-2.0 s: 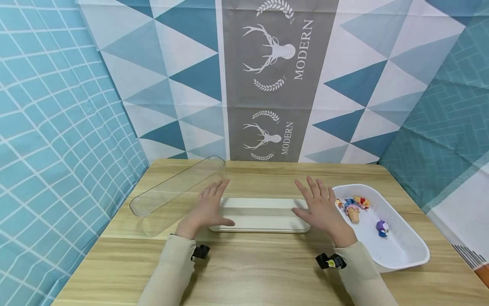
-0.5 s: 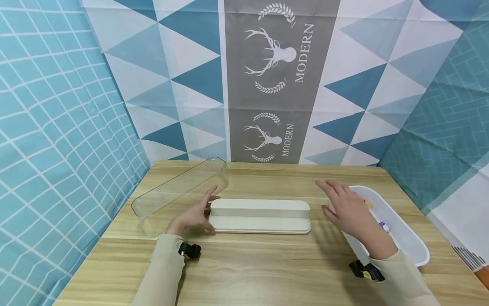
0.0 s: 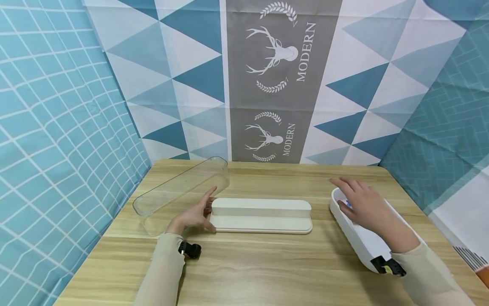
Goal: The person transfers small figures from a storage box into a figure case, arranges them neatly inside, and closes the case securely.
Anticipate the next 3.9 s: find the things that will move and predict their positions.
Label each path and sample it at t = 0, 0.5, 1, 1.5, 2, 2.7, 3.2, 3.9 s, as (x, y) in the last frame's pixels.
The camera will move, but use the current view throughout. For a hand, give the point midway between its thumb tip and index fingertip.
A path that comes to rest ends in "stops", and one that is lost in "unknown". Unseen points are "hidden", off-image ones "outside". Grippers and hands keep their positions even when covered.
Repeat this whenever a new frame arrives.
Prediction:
right hand: (333, 193) (341, 191) (345, 195) (349, 204) (351, 208) (348, 211) (350, 210) (352, 215)

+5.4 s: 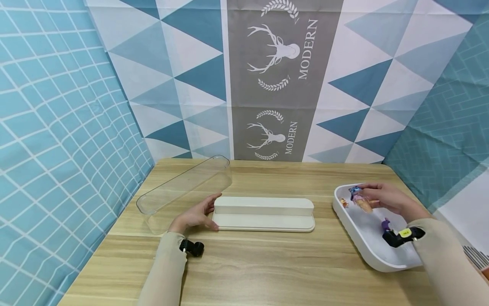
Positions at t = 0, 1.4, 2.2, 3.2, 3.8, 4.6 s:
blue figure on pink ice cream cone: (360, 199) (337, 188) (314, 187) (282, 197) (266, 203) (249, 207)
right hand: (357, 192) (338, 178) (314, 178) (281, 190) (265, 198) (245, 203)

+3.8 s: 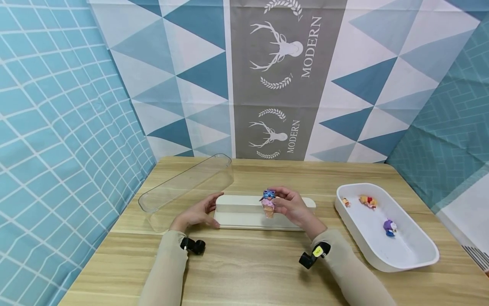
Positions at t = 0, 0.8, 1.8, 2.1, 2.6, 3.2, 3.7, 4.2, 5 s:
blue figure on pink ice cream cone: (268, 202) (251, 206) (238, 210) stops
right hand: (267, 197) (247, 202) (233, 210) (231, 212) (230, 214) (232, 214) (234, 210) (233, 210) (241, 209)

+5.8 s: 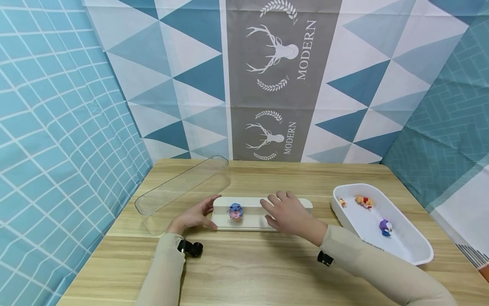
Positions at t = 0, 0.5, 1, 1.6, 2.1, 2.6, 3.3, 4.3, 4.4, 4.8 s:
right hand: (260, 210) (276, 207) (288, 202) (311, 191) (329, 183) (345, 186) (354, 196) (357, 203) stops

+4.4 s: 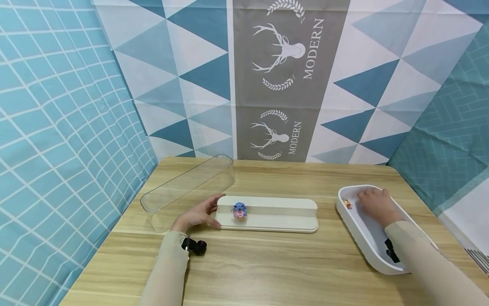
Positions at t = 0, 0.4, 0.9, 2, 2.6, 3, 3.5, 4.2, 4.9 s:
orange and red bear figure: hidden hidden (364, 200) (362, 192) (350, 184) (344, 182) (332, 183) (313, 189) (297, 198)
right hand: (363, 204) (362, 205) (360, 204) (357, 191) (348, 181) (342, 180) (329, 180) (310, 187) (295, 196)

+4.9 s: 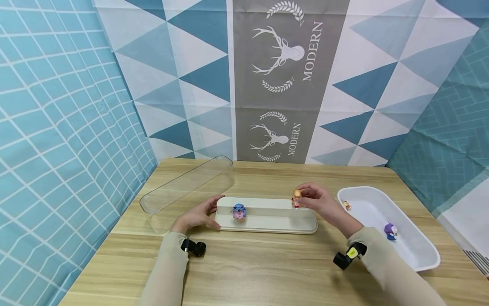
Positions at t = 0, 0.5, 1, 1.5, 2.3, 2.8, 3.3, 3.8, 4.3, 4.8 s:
orange and red bear figure: (296, 199) (286, 205) (278, 210) (269, 214) (259, 218) stops
right hand: (294, 197) (283, 204) (274, 209) (266, 213) (254, 219) (252, 221) (253, 218) (254, 217) (260, 217) (274, 217)

